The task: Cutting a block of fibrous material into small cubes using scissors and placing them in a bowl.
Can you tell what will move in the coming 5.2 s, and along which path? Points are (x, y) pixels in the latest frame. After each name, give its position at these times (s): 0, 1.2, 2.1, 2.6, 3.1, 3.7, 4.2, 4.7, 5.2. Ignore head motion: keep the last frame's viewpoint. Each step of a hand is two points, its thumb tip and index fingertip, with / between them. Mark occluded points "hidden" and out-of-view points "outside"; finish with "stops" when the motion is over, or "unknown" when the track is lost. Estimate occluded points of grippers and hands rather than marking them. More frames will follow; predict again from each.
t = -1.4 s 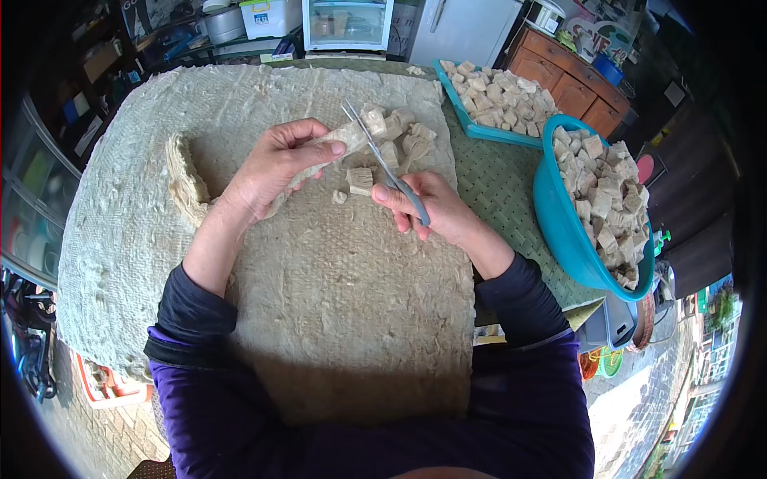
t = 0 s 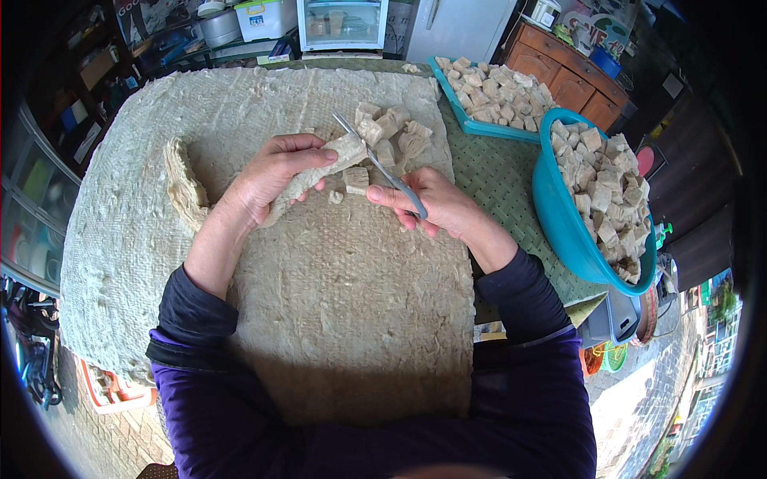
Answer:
gray-handled scissors: (383, 169) (382, 178) (376, 180) (373, 180) (372, 179) (380, 171) (387, 170) (381, 178) (378, 180)
left hand: (334, 158)/(331, 159) (328, 138)/(329, 144) (332, 146)/(330, 150) (333, 149)/(330, 151) (336, 152)/(336, 153) (328, 153)/(321, 161) (318, 130)/(317, 139) (334, 136)/(332, 143) (338, 139)/(336, 143)
right hand: (370, 190)/(408, 216) (368, 208)/(395, 223) (364, 213)/(400, 220) (359, 210)/(398, 220) (357, 211)/(398, 221) (364, 197)/(395, 218) (375, 195)/(398, 216) (366, 204)/(396, 224) (363, 212)/(406, 222)

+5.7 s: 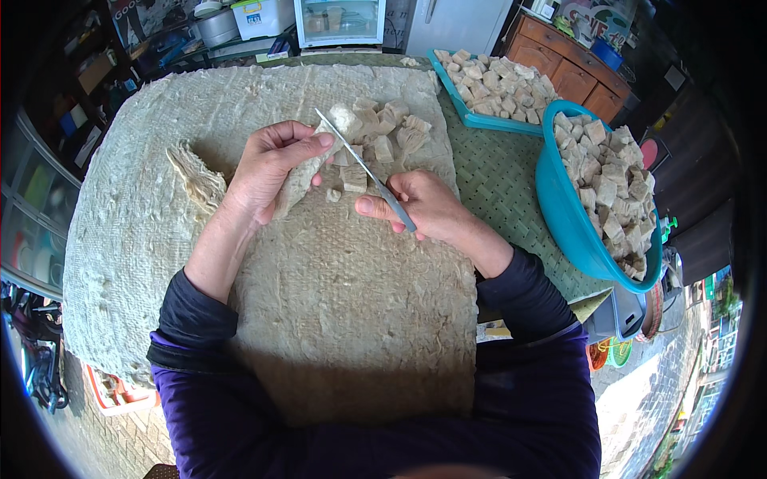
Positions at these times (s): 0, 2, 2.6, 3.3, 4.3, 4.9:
gray-handled scissors: (370, 175) (388, 168) (381, 173) stops
right hand: (357, 208)/(397, 215) (378, 189)/(401, 221) (366, 200)/(394, 219) stops

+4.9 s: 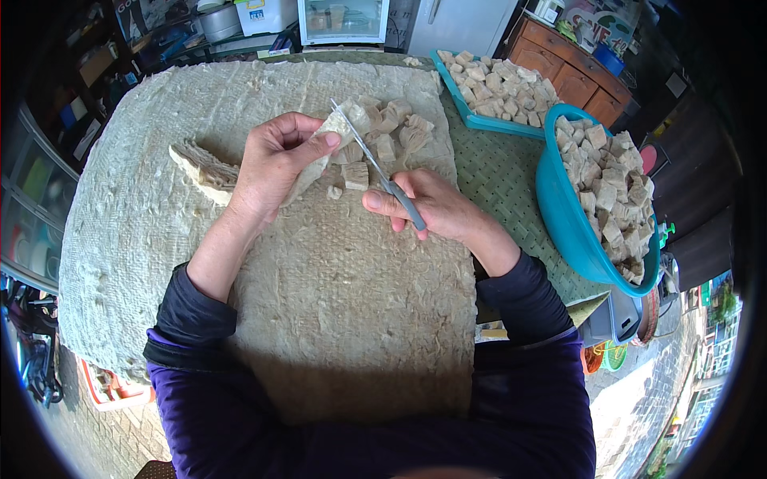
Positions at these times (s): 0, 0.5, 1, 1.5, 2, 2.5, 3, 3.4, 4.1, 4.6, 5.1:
gray-handled scissors: (381, 172) (376, 172) (383, 167) (389, 160) (386, 161) (390, 157) (387, 165) stops
beige fibrous strip: (303, 180) (298, 179) (305, 153) (290, 174) (283, 177) (281, 172) (292, 171) (296, 174) (292, 180) (292, 177) (298, 182)
left hand: (333, 138)/(330, 133) (328, 138)/(324, 132) (332, 154)/(322, 146) (323, 142)/(319, 143) (326, 136)/(320, 146) (320, 128)/(320, 136) (322, 126)/(322, 123) (330, 135)/(329, 127) (331, 147)/(330, 134) (327, 142)/(325, 132) (335, 143)/(334, 137)
right hand: (366, 202)/(408, 216) (361, 203)/(400, 216) (363, 189)/(404, 213) (371, 174)/(407, 206) (369, 179)/(409, 207) (380, 179)/(410, 211) (379, 182)/(397, 214) (370, 186)/(395, 213) (366, 194)/(398, 215) (360, 195)/(400, 215) (363, 187)/(399, 213)

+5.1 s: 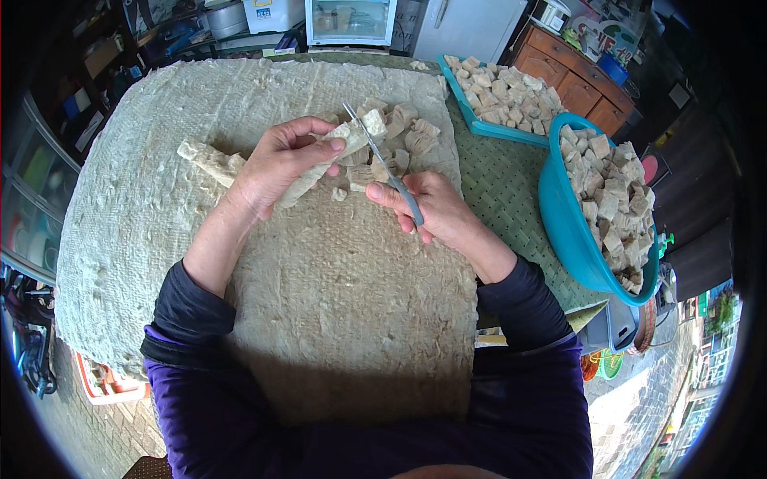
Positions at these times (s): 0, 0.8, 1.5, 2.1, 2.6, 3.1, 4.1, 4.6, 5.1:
beige fibrous strip: (303, 182) (297, 165) (304, 179) (311, 185) (309, 148) (297, 169) (299, 159) (311, 171) (306, 171)
left hand: (342, 145)/(340, 139) (318, 127)/(323, 113) (331, 142)/(322, 123) (337, 150)/(324, 136) (326, 158)/(310, 138) (334, 137)/(324, 151) (327, 121)/(326, 136) (342, 131)/(339, 145) (340, 136)/(336, 144)
right hand: (368, 190)/(403, 217) (384, 182)/(403, 218) (367, 207)/(409, 220) (364, 208)/(411, 218) (372, 182)/(409, 213) (370, 185)/(409, 217) (381, 195)/(400, 220) (369, 202)/(401, 225) (364, 204)/(400, 221)

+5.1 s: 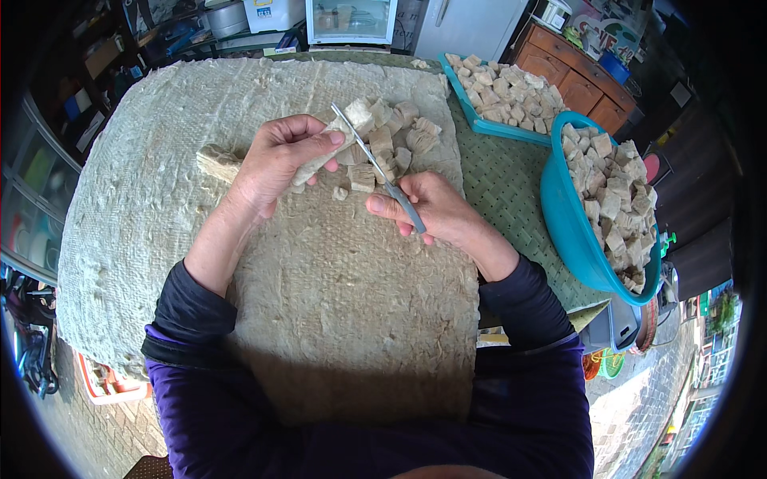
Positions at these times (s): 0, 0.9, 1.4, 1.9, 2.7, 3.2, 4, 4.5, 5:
beige fibrous strip: (308, 170) (304, 173) (295, 162) (302, 167) (303, 171) (305, 170) (306, 173) (297, 170) (305, 176)
left hand: (342, 135)/(338, 143) (337, 140)/(332, 146) (321, 130)/(323, 129) (329, 127)/(331, 128) (334, 137)/(337, 137) (336, 137)/(339, 138) (333, 136)/(331, 139) (333, 136)/(331, 143) (338, 144)/(336, 148)
right hand: (366, 202)/(402, 220) (372, 184)/(410, 216) (380, 187)/(408, 218) (378, 201)/(412, 226) (368, 208)/(409, 219) (371, 209)/(414, 226) (368, 202)/(405, 220) (373, 198)/(409, 220) (372, 192)/(412, 217)

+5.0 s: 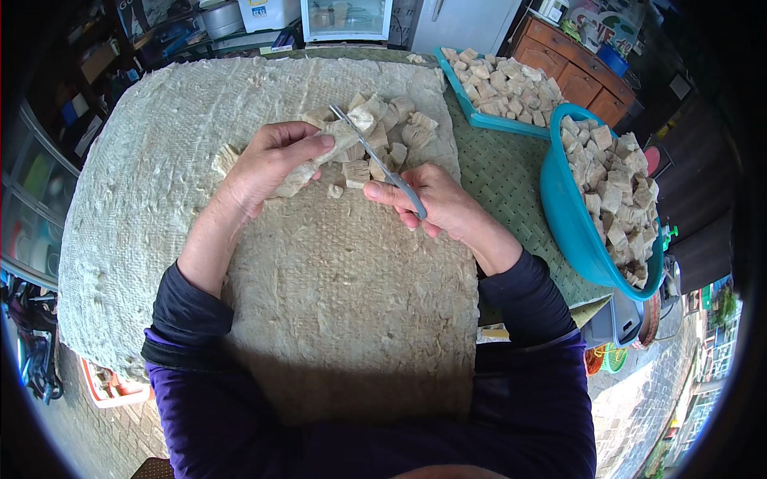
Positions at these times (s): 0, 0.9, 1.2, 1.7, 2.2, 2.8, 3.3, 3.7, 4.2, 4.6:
beige fibrous strip: (298, 175) (292, 160) (294, 161) (296, 170) (303, 175) (307, 168) (306, 163) (306, 162) (290, 148) (295, 156)
left hand: (331, 141)/(330, 146) (315, 123)/(318, 124) (318, 128)/(321, 131) (324, 138)/(326, 139) (330, 146)/(330, 144) (331, 145)/(325, 150) (319, 147)/(323, 145) (320, 148)/(323, 144) (307, 127)/(312, 117) (313, 129)/(316, 120)
right hand: (367, 190)/(409, 214) (377, 196)/(402, 220) (375, 205)/(404, 225) (368, 212)/(405, 220) (365, 213)/(405, 220) (365, 196)/(405, 216) (365, 192)/(398, 214) (368, 192)/(399, 213) (386, 183)/(400, 214) (379, 201)/(400, 222)

